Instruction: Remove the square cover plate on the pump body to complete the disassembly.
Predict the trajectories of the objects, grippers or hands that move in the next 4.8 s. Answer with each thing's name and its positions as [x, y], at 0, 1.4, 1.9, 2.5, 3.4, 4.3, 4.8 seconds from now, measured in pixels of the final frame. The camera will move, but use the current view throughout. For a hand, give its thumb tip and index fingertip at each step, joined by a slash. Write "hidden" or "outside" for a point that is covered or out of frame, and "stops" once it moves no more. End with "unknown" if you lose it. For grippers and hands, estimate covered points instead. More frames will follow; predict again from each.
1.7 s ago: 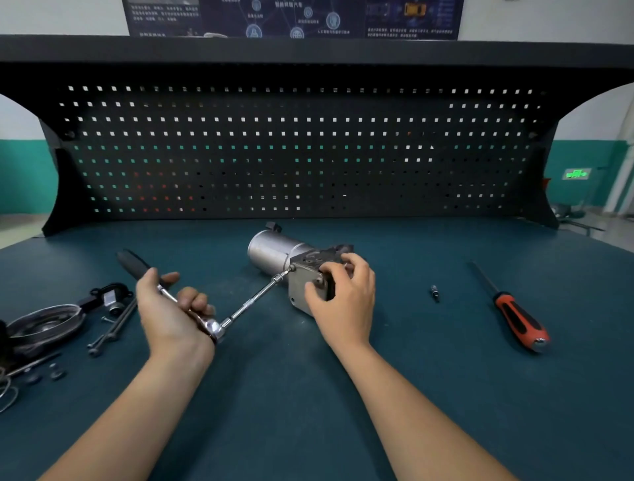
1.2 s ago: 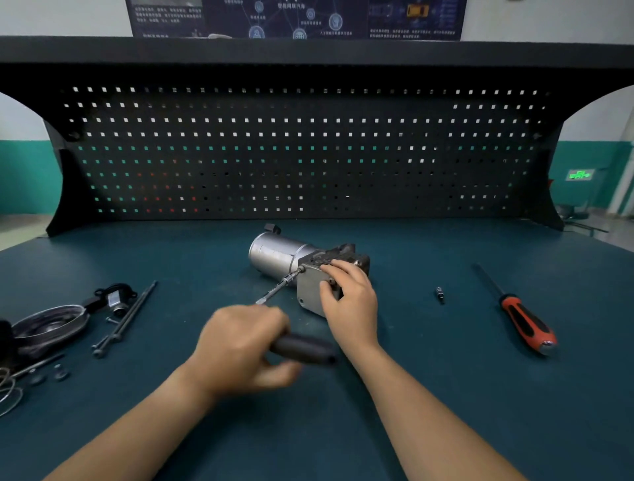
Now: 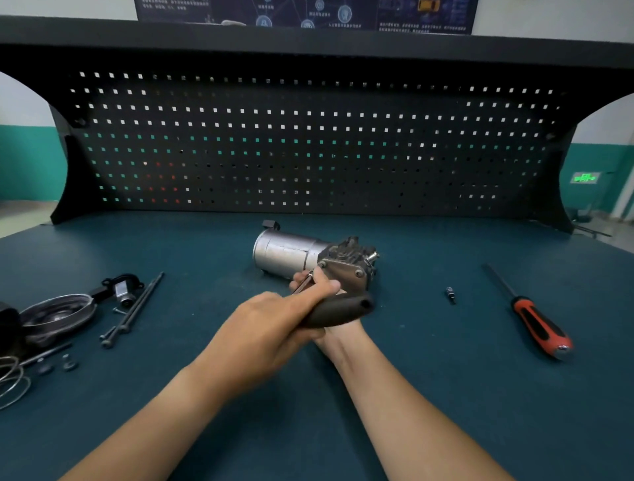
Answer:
ratchet wrench with black handle and extension bar: [312, 311] [282, 304] [240, 288] [236, 287] [300, 336] [244, 289] [294, 312]
left hand: [310, 317]/[325, 272] [277, 307]/[301, 252] [262, 285]/[246, 245] [266, 278]/[239, 230] [288, 317]/[323, 287] [266, 279]/[258, 250] [288, 305]/[307, 270]

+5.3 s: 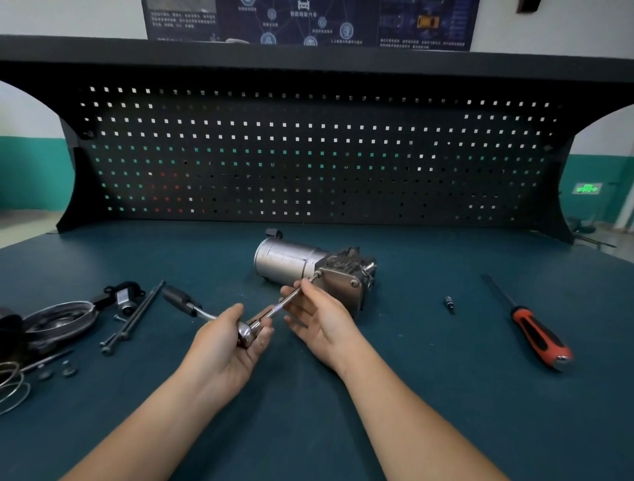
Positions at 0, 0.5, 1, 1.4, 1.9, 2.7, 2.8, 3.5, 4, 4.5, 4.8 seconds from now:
ratchet wrench with black handle and extension bar: [236, 325] [260, 292] [231, 323] [243, 295] [232, 322] [239, 323] [228, 303] [227, 305] [234, 323] [264, 308] [229, 308]
left hand: [244, 300]/[246, 311] [274, 311]/[286, 284] [240, 295]/[241, 300] [260, 290]/[265, 271] [240, 291]/[240, 288] [247, 291]/[247, 296] [250, 289]/[248, 296] [252, 292]/[249, 294] [245, 295]/[247, 303] [277, 314]/[279, 282] [254, 292]/[244, 286]

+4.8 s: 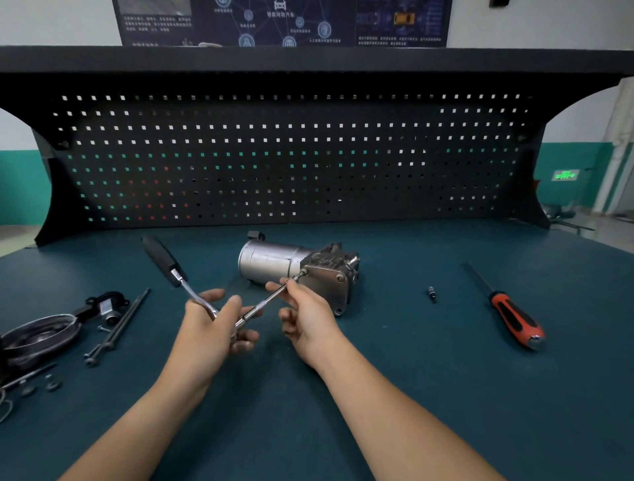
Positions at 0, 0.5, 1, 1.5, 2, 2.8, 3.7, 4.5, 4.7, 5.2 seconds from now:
ratchet wrench with black handle and extension bar: [214, 311] [219, 307] [250, 304] [212, 311] [227, 320] [229, 320] [242, 325] [240, 329] [272, 354] [271, 344]
left hand: [237, 294]/[228, 289] [236, 288]/[233, 284] [261, 311]/[259, 288] [238, 296]/[235, 287] [234, 288]/[233, 290] [246, 297]/[248, 304] [276, 316]/[280, 311] [274, 325]/[278, 316] [277, 331]/[278, 310] [281, 332]/[277, 308]

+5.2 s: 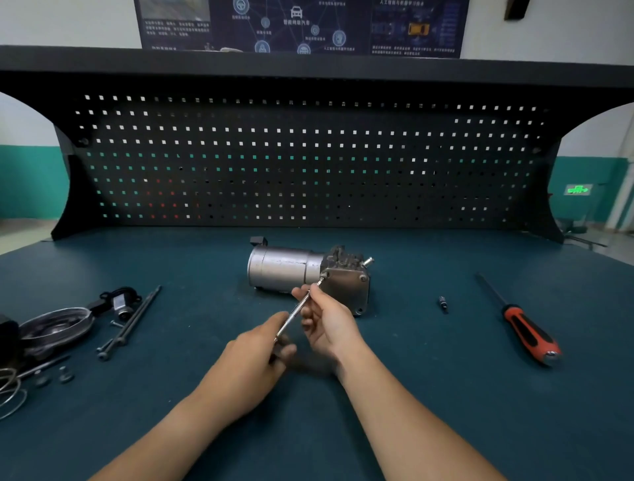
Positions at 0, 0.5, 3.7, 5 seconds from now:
ratchet wrench with black handle and extension bar: [280, 347] [253, 328] [224, 308] [238, 322]
left hand: [291, 335]/[287, 311] [289, 318]/[296, 325] [254, 298]/[271, 282] [270, 325]/[286, 314]
right hand: [306, 287]/[299, 289] [308, 288]/[301, 287] [318, 285]/[325, 267] [338, 302]/[348, 307]

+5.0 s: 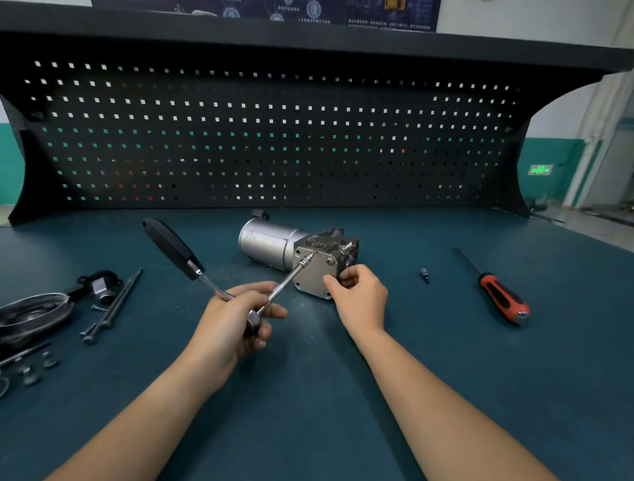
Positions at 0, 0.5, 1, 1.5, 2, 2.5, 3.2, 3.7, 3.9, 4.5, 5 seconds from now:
ratchet wrench with black handle and extension bar: [231, 299] [237, 300] [241, 303] [253, 307] [244, 305] [247, 306] [243, 305] [254, 307] [289, 310] [244, 310] [294, 331]
left hand: [263, 300]/[279, 288] [265, 308]/[284, 296] [269, 308]/[285, 296] [276, 313]/[294, 298] [267, 309]/[284, 295] [270, 311]/[287, 297] [273, 312]/[289, 297] [276, 306]/[293, 294] [278, 312]/[294, 292] [265, 284]/[286, 294] [296, 312]/[304, 289]
right hand: [327, 276]/[337, 281] [331, 278]/[338, 280] [333, 277]/[348, 265] [324, 281]/[327, 245] [330, 264]/[330, 243] stops

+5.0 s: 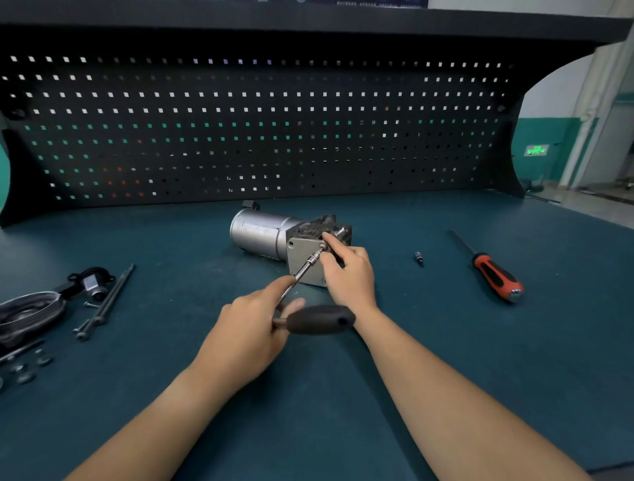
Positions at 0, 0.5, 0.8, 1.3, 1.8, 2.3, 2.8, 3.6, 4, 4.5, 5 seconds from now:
ratchet wrench with black handle and extension bar: [287, 318] [234, 305] [274, 303] [242, 306] [290, 330] [247, 313] [284, 297] [287, 324] [244, 300] [249, 309] [244, 307]
left hand: [288, 299]/[297, 277] [245, 272]/[275, 282] [273, 310]/[285, 286] [275, 285]/[285, 281] [298, 300]/[301, 276] [279, 284]/[292, 284] [294, 302]/[301, 275] [290, 298]/[296, 267] [281, 287]/[290, 280] stops

